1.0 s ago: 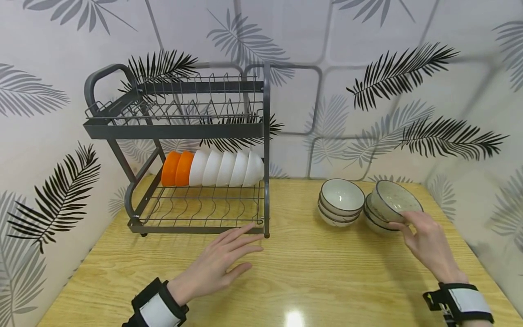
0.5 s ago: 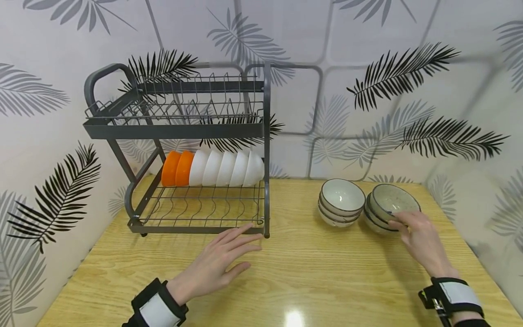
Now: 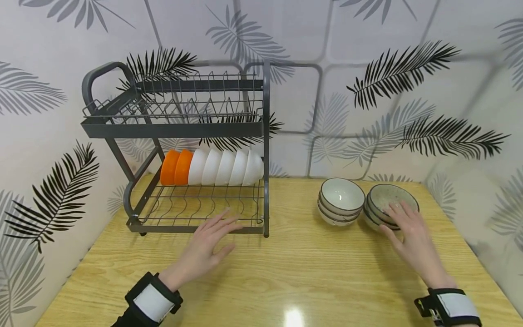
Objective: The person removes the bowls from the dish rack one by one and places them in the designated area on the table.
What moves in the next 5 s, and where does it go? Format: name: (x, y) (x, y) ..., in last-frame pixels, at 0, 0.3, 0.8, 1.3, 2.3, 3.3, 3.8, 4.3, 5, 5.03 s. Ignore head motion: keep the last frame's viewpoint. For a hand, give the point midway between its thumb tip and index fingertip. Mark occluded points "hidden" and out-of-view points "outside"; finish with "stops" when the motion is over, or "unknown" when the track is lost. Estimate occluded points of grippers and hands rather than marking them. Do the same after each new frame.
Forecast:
orange plastic bowl: (169, 168) (169, 168) (169, 168) (169, 168) (170, 166) (163, 157) (171, 156) (179, 158) (195, 168) (195, 168)
left hand: (243, 229) (220, 204) (193, 182) (178, 170) (175, 172) (167, 165) (174, 166) (182, 170) (196, 183) (197, 183)
right hand: (373, 214) (364, 220) (346, 232) (335, 239) (332, 243) (335, 244) (336, 243) (334, 240) (330, 234) (330, 235)

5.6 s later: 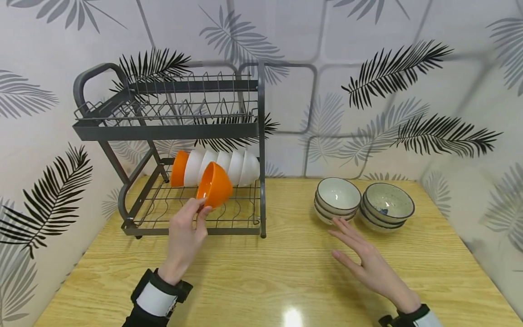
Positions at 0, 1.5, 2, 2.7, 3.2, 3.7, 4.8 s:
orange plastic bowl: (215, 185) (290, 234) (297, 245) (313, 251) (327, 250) (337, 251) (342, 250)
left hand: (216, 202) (283, 250) (288, 258) (293, 257) (285, 254) (276, 250) (231, 207)
right hand: (326, 235) (320, 241) (308, 257) (321, 263) (335, 262) (344, 264) (335, 251)

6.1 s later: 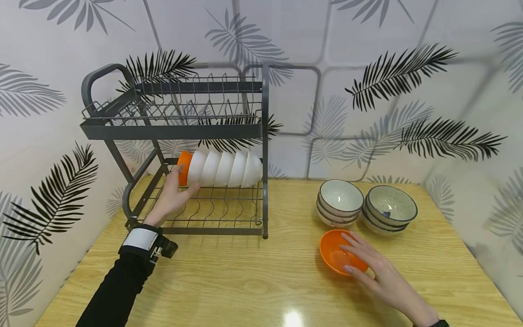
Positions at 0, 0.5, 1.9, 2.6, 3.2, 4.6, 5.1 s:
orange plastic bowl: (185, 167) (184, 167) (181, 168) (171, 163) (160, 158) (194, 164) (221, 173)
left hand: (197, 173) (189, 166) (184, 169) (171, 162) (166, 162) (193, 174) (216, 187)
right hand: (336, 250) (336, 250) (337, 250) (337, 250) (339, 247) (349, 228) (349, 220)

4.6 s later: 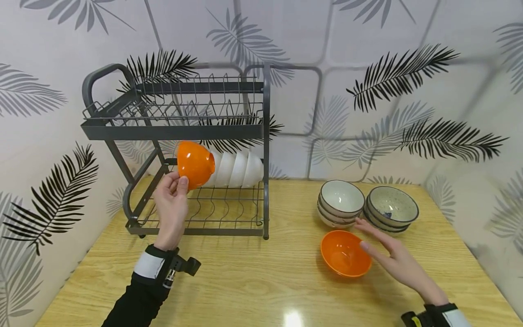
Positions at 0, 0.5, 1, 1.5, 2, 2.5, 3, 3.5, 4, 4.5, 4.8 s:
orange plastic bowl: (195, 164) (222, 174) (268, 197) (292, 224) (311, 229) (342, 239) (347, 247) stops
left hand: (194, 174) (217, 187) (260, 208) (288, 233) (293, 233) (290, 228) (291, 231) (292, 233) (289, 235) (269, 227) (254, 219)
right hand: (350, 229) (350, 220) (327, 217) (309, 231) (319, 246) (347, 255) (351, 262) (350, 265) (348, 252) (349, 244) (349, 243)

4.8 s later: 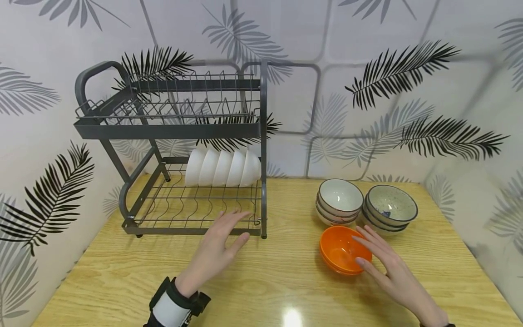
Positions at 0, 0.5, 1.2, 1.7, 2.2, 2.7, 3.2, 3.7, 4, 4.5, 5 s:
left hand: (252, 218) (237, 210) (216, 194) (202, 176) (201, 171) (204, 168) (204, 168) (203, 171) (198, 172) (195, 171) (192, 171)

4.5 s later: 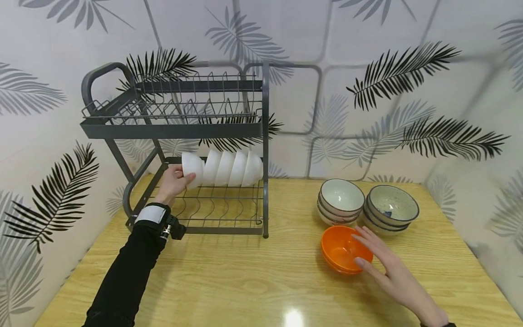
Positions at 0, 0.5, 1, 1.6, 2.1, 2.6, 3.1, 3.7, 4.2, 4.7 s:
plain white bowl: (193, 169) (190, 169) (184, 167) (186, 166) (209, 172) (238, 187) (271, 207) (284, 221) (290, 226) (297, 228)
left hand: (197, 170) (195, 171) (190, 173) (192, 179) (213, 190) (239, 204) (265, 224) (278, 237) (283, 241) (286, 243)
right hand: (347, 240) (348, 241) (351, 236) (356, 225) (351, 220) (339, 214) (318, 210) (296, 228) (295, 242) (308, 246)

